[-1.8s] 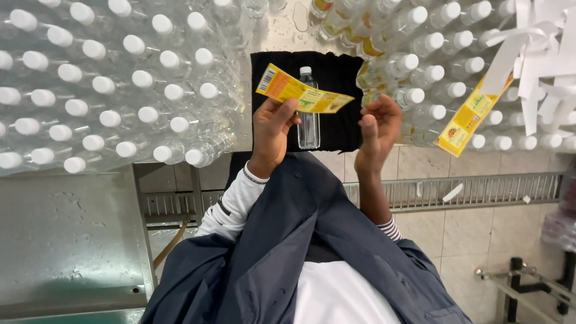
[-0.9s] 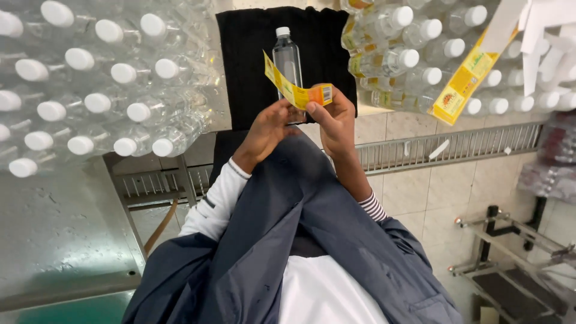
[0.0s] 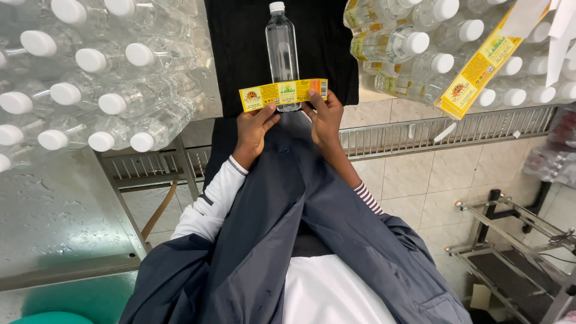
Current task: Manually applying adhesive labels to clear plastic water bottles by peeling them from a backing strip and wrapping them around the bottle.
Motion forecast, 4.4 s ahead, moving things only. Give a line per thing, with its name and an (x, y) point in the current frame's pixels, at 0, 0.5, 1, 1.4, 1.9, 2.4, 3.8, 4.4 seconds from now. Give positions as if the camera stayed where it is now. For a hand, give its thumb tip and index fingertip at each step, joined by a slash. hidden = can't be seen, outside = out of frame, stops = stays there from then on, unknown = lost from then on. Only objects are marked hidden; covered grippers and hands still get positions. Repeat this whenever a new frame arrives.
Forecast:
clear water bottle with white cap: (283, 58) (283, 58) (283, 58) (283, 58) (283, 58) (293, 57) (256, 51) (305, 132)
yellow adhesive label: (284, 94) (284, 92) (284, 92) (284, 91) (281, 92) (281, 91) (295, 70) (317, 160)
left hand: (276, 103)/(270, 102) (278, 102)/(271, 100) (278, 101)/(271, 100) (277, 102)/(270, 100) (274, 103)/(271, 97) (255, 115)/(255, 115) (261, 35)/(236, 22) (303, 166)/(343, 125)
right hand: (309, 90)/(312, 90) (310, 88)/(313, 89) (310, 87)/(313, 89) (322, 81)/(342, 74) (290, 18)/(285, 14) (283, 39)/(308, 22) (266, 117)/(280, 87) (286, 170)/(294, 143)

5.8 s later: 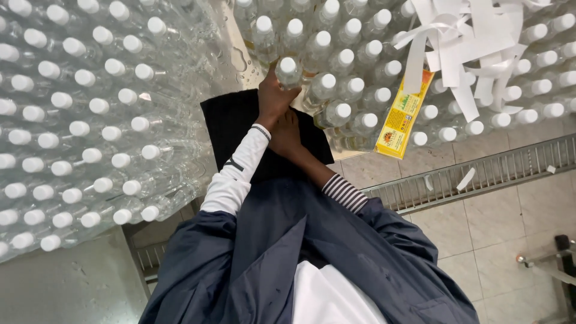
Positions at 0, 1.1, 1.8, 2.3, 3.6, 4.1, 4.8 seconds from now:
clear water bottle with white cap: (287, 76) (299, 81) stops
yellow adhesive label: hidden (419, 109) (257, 153) (207, 170) (188, 158) (192, 160) (207, 157)
white backing paper: hidden hidden (257, 153) (207, 170) (216, 174) (215, 174) (207, 157)
left hand: (301, 86)/(284, 60) (277, 138)/(270, 120) (273, 168)/(285, 175) (236, 188)/(234, 178) (227, 185)/(226, 181) (224, 183)/(226, 177) (224, 189)/(223, 188)
right hand: (257, 133)/(268, 105) (423, 117)/(428, 122) (272, 175)/(274, 170) (229, 190)/(238, 171) (226, 186)/(227, 173) (228, 189)/(231, 178) (244, 176)/(242, 174)

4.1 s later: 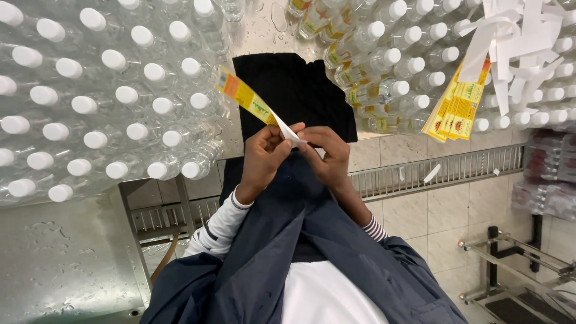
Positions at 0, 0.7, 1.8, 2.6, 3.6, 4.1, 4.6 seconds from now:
yellow adhesive label: (261, 110) (275, 110) (268, 117) (290, 128) (326, 116) (346, 152) (395, 162)
white backing paper: (284, 129) (275, 110) (302, 138) (490, 42) hidden hidden hidden
left hand: (296, 139)/(296, 133) (295, 145)/(291, 145) (288, 159)/(281, 159) (258, 156)/(255, 156) (314, 137)/(313, 120) (323, 92)/(330, 96) unknown
right hand: (298, 145)/(299, 134) (310, 134)/(304, 133) (320, 129)/(314, 129) (545, 44)/(537, 47) (316, 130)/(313, 128) (347, 175)/(349, 166) (380, 199)/(377, 195)

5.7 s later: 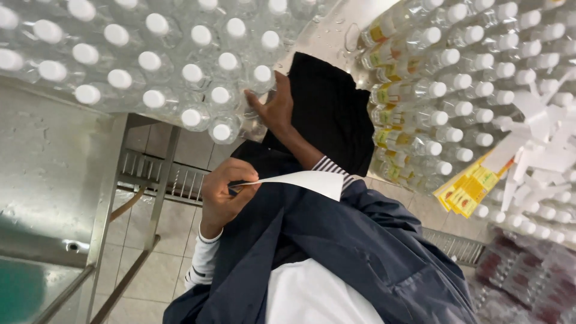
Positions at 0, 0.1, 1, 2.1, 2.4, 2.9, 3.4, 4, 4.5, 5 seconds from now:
yellow adhesive label: (292, 181) (294, 176) (323, 186) (299, 114) (320, 128) (314, 138) (309, 139) stops
clear water bottle with white cap: (258, 97) (263, 103) (307, 103) (321, 113) stops
left hand: (264, 180)/(260, 179) (263, 179)/(260, 178) (304, 178)/(301, 174) (327, 137)/(326, 122) (319, 131)/(320, 124) (301, 141)/(297, 138) stops
right hand: (247, 95)/(275, 69) (255, 99)/(279, 76) (280, 121)/(281, 110) (344, 152)/(339, 135) (338, 151)/(338, 149) (337, 146)/(340, 145) (333, 144)/(334, 146) stops

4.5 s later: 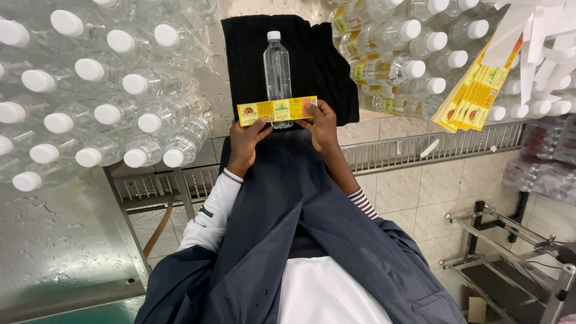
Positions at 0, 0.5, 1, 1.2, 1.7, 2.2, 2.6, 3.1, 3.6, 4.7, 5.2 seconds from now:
yellow adhesive label: (277, 110) (277, 110) (278, 110) (277, 110) (273, 111) (271, 112) (283, 102) (281, 134) (283, 127) (340, 104) (343, 69)
clear water bottle with white cap: (278, 79) (278, 79) (278, 79) (278, 79) (278, 79) (278, 82) (303, 71) (291, 99) (276, 97) (315, 82) (320, 48)
left hand: (267, 117)/(262, 115) (267, 118)/(262, 115) (266, 118)/(262, 116) (266, 117)/(262, 116) (266, 116)/(262, 115) (261, 118)/(260, 114) (278, 143)/(267, 119) (272, 92)/(296, 78) (293, 77)/(277, 63) (297, 64)/(332, 53) (341, 51)/(315, 22)
right hand: (306, 104)/(307, 104) (306, 104)/(307, 104) (306, 104)/(308, 104) (305, 103)/(307, 104) (278, 93)/(274, 103) (259, 75)/(284, 48) (289, 57)/(334, 33) (283, 97)/(312, 59) (292, 101)/(306, 67) (315, 117)/(334, 85) (319, 80)/(345, 48)

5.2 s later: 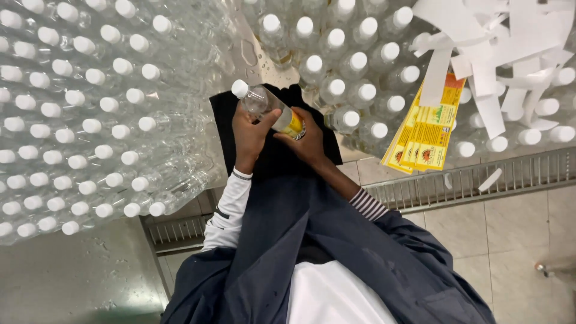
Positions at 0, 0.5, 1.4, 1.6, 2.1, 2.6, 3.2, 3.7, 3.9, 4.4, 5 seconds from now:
clear water bottle with white cap: (270, 110) (275, 73) (289, 68) stops
clear water bottle with white cap: hidden hidden (182, 142) (242, 158) (234, 150) (253, 147) (247, 148) stops
black cloth: (274, 131) (274, 131) (274, 131) (274, 131) (274, 131) (262, 132) (260, 132) (244, 137) stops
left hand: (281, 111)/(258, 92) (296, 76)/(269, 55) (194, 132)/(175, 123) (238, 150)/(228, 135) (230, 177)/(213, 155) (243, 177)/(243, 168) (235, 183)/(239, 196) (203, 197)/(210, 196) (216, 198)/(210, 202) (270, 239)/(289, 227) (273, 202)/(278, 186)
right hand: (274, 134)/(294, 106) (263, 136)/(265, 108) (257, 148)/(262, 120) (241, 177)/(247, 137) (227, 153)/(237, 134) (258, 133)/(258, 122) (224, 103)/(222, 97) (193, 112)/(189, 105) (204, 115)/(201, 104) (298, 180)/(304, 176) (406, 147)/(436, 143)

